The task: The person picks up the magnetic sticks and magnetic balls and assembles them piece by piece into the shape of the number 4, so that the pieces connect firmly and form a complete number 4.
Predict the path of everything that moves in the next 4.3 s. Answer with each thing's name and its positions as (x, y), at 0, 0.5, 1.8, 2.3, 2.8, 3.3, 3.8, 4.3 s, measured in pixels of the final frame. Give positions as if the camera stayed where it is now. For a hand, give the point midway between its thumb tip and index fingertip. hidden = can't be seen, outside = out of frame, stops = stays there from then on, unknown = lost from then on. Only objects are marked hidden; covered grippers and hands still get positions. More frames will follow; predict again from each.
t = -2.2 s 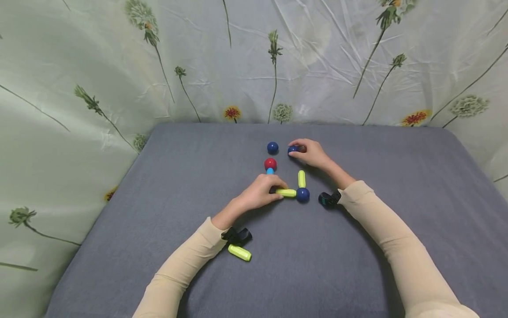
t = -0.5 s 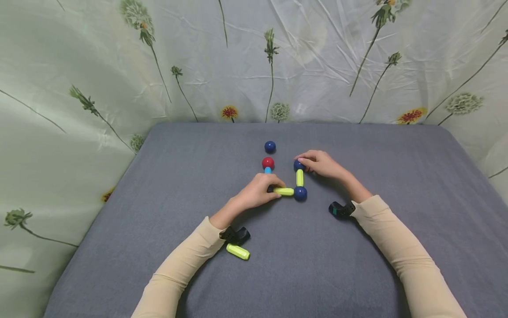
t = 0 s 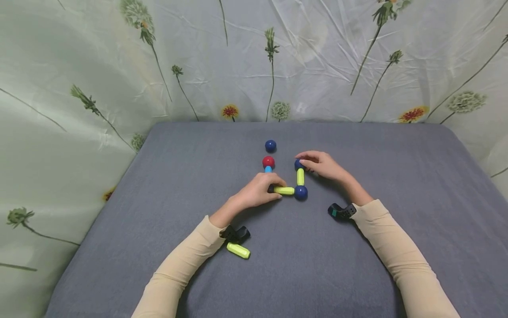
yellow-green magnetic stick: (238, 251) (238, 251) (238, 251) (239, 252) (246, 247) (267, 233) (282, 221) (294, 216)
left hand: (283, 193) (284, 194) (248, 218) (244, 254) (250, 254) (271, 234) (284, 218) (294, 213)

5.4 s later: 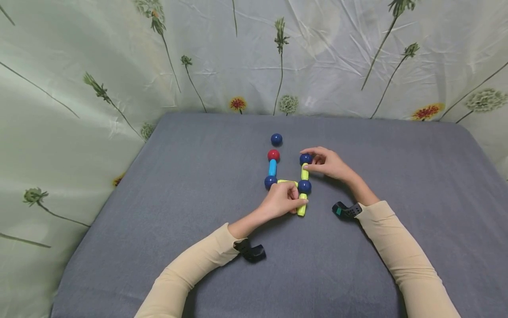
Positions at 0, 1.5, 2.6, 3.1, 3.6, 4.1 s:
left hand: (300, 203) (298, 197) (272, 150) (272, 139) (276, 135) (277, 136)

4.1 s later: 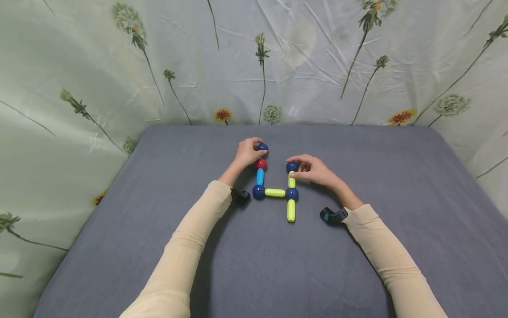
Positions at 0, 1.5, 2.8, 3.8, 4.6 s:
dark blue magnetic ball: (263, 149) (252, 160) (259, 184) (281, 225) (290, 228)
left hand: (263, 146) (252, 158) (259, 184) (283, 226) (288, 230)

